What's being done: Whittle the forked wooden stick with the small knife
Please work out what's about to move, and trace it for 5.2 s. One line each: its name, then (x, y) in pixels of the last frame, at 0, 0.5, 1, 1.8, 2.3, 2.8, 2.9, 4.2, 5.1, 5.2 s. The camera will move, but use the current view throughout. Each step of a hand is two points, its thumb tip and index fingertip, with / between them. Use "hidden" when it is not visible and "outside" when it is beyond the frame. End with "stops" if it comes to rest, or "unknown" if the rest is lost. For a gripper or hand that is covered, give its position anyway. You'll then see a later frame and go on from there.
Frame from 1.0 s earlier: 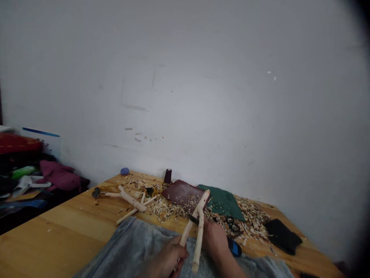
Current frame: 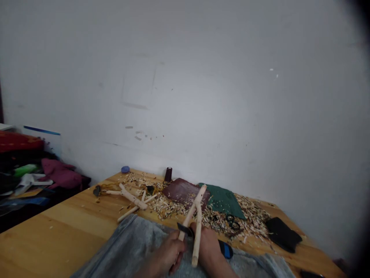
small dark knife: (188, 231) (189, 231) (184, 234) (199, 224) (191, 229) (187, 233) (188, 233) (186, 236) (194, 229) (196, 223)
right hand: (196, 233)/(192, 232) (200, 233)/(194, 230) (193, 236)/(188, 234) (206, 228)/(200, 225) (200, 232)/(195, 231) (195, 236)/(190, 235) (196, 235)/(191, 234) (194, 237)/(189, 236) (202, 228)/(196, 225) (205, 226)/(199, 221)

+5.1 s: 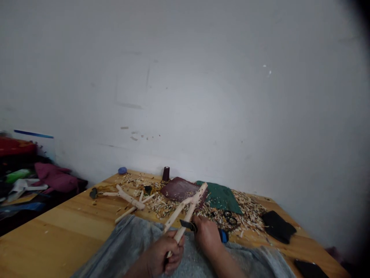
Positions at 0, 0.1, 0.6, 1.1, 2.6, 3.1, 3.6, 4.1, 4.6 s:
small dark knife: (191, 226) (194, 221) (184, 232) (195, 220) (189, 227) (194, 222) (197, 219) (190, 225) (195, 220)
right hand: (199, 225)/(193, 222) (203, 223)/(196, 218) (193, 231)/(186, 228) (203, 224)/(196, 218) (199, 227)/(192, 225) (204, 224)/(198, 221) (208, 220)/(202, 217) (200, 226)/(194, 224) (204, 224)/(199, 221)

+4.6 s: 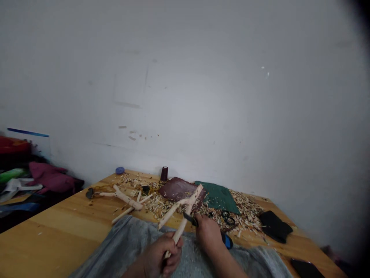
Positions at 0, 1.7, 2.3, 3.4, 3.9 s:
small dark knife: (193, 221) (190, 224) (187, 226) (187, 228) (199, 220)
right hand: (202, 224)/(196, 222) (199, 227)/(194, 224) (197, 229)/(192, 225) (195, 231)/(191, 231) (205, 222)/(199, 218)

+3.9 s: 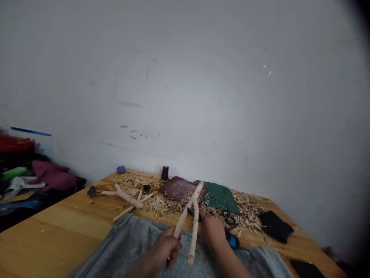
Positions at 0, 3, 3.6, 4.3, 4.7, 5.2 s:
small dark knife: (199, 219) (186, 229) (181, 233) (180, 233) (201, 217) (190, 218)
right hand: (206, 221)/(199, 216) (191, 230)/(187, 227) (186, 234)/(182, 232) (188, 233)/(184, 230) (208, 221)/(201, 215) (203, 223)/(197, 220)

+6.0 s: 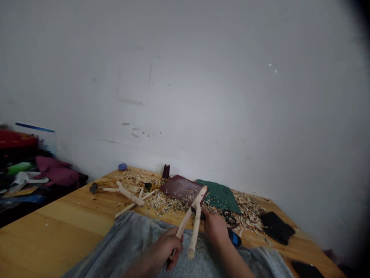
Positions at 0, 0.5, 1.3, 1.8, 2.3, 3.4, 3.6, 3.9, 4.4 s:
small dark knife: (202, 217) (189, 223) (196, 218) (190, 224) (183, 230) (197, 214) (193, 221) (190, 225) hidden
right hand: (209, 219)/(202, 215) (199, 225)/(194, 223) (203, 220)/(199, 219) (194, 226)/(189, 223) (189, 232)/(185, 226) (207, 218)/(202, 215) (199, 223)/(195, 221) (196, 227)/(192, 224) unknown

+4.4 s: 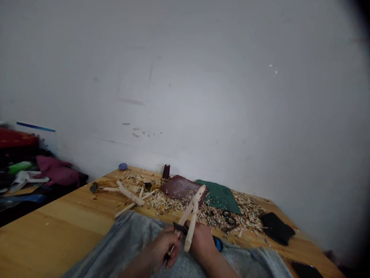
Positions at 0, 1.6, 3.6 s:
forked wooden stick: (190, 207) (184, 203) (194, 202)
left hand: (178, 244)/(180, 240) (182, 234)/(181, 235) (185, 230)/(189, 226)

